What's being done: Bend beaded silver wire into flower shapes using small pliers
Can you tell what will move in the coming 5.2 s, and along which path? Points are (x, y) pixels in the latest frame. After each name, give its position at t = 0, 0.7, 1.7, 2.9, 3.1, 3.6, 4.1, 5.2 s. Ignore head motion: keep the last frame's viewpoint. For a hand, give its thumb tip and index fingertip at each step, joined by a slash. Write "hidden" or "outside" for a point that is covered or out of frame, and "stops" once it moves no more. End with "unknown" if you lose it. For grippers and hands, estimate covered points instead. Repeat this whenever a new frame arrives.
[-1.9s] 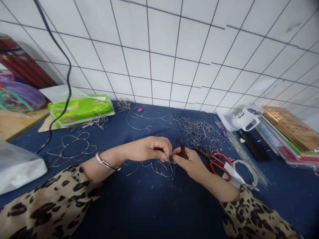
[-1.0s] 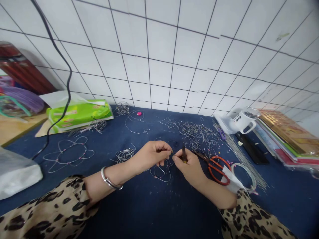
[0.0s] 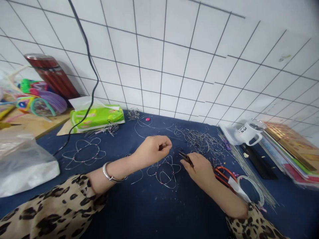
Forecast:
small yellow-handled pliers: (189, 161) (188, 162) (181, 176) (181, 176) (181, 176) (181, 176) (179, 175) (175, 180)
left hand: (168, 147)/(170, 150) (171, 152)/(172, 154) (172, 148)/(172, 148) (174, 156)/(175, 153) (173, 157)/(176, 154) (173, 159)/(177, 157) (172, 155)/(176, 153) (173, 149)/(172, 154)
right hand: (183, 161)/(188, 163) (184, 162)/(190, 164) (177, 171)/(172, 188) (178, 170)/(174, 189) (178, 171)/(175, 189) (177, 171)/(175, 189) (175, 173)/(176, 191) (169, 181)/(176, 191)

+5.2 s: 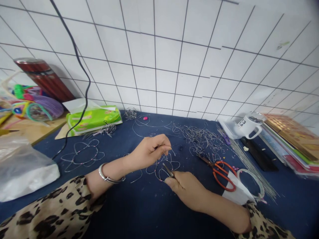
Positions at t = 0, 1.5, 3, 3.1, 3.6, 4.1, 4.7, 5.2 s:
small yellow-handled pliers: (172, 177) (181, 170) (179, 168) stops
left hand: (168, 147)/(168, 151) (169, 158)/(171, 156) (167, 157)/(173, 153) (167, 156)/(173, 153) (166, 154)/(170, 154) (170, 158)/(171, 156) stops
right hand: (166, 178)/(174, 187) (177, 166)/(175, 184) (175, 167)/(177, 184) (174, 168)/(177, 183) (174, 167)/(179, 175) (176, 166)/(179, 179) stops

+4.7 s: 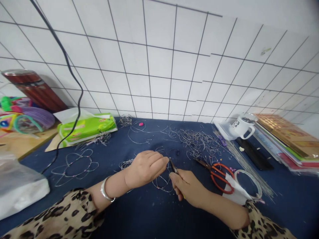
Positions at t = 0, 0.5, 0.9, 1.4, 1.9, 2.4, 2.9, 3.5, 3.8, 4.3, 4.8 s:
small yellow-handled pliers: (176, 172) (176, 173) (175, 172) (175, 173) (173, 173) (173, 173) (173, 173) (173, 173) (173, 173) (181, 166) (176, 157)
left hand: (165, 164)/(166, 162) (165, 163)/(167, 161) (163, 162)/(165, 161) (162, 160)/(163, 160) (162, 155)/(163, 155) (164, 158)/(164, 156) (164, 158)/(165, 157) (164, 159)/(166, 158) (162, 159)/(167, 159) (162, 156)/(165, 155) (166, 161)/(170, 160)
right hand: (171, 173)/(174, 187) (171, 173)/(176, 185) (171, 174)/(176, 186) (169, 173)/(176, 186) (170, 174)/(174, 188) (169, 174)/(174, 188) (169, 175)/(174, 189) (170, 174)/(175, 189) (169, 175)/(176, 190) (177, 171)/(181, 177) (168, 165)/(169, 163)

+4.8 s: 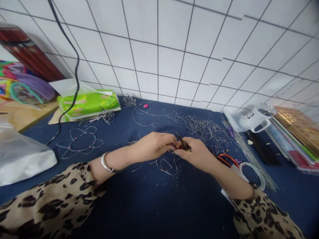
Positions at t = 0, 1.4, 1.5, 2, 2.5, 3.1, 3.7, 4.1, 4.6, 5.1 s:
small yellow-handled pliers: (184, 145) (184, 145) (184, 145) (184, 147) (183, 149) (183, 147) (183, 146) (189, 138) (183, 152) (180, 151)
left hand: (173, 147)/(178, 147) (168, 148)/(168, 148) (167, 148)/(168, 149) (169, 150)/(169, 152) (169, 150)/(170, 152) (171, 153)/(173, 150) (173, 149)/(172, 152) (171, 147)/(169, 150) (170, 145)/(168, 148) (171, 146)/(172, 149)
right hand: (176, 152)/(177, 150) (179, 152)/(179, 153) (179, 152)/(179, 153) (179, 152)/(179, 154) (179, 154)/(180, 156) (179, 153)/(179, 155) (177, 149)/(179, 153) (186, 138)/(182, 144) (180, 157)/(188, 152) (178, 155)/(185, 152)

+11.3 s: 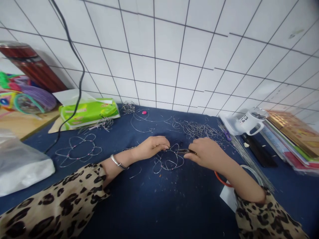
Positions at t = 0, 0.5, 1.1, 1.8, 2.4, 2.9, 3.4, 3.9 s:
small yellow-handled pliers: (188, 151) (186, 150) (186, 151) (181, 156) (179, 155) (182, 156) (189, 152) (200, 148)
right hand: (185, 156)/(193, 154) (183, 153)/(191, 151) (182, 154)/(190, 155) (179, 159)/(185, 156) (179, 159)/(184, 157) (184, 157)/(186, 159) (187, 154)/(193, 151) (177, 157)/(179, 148)

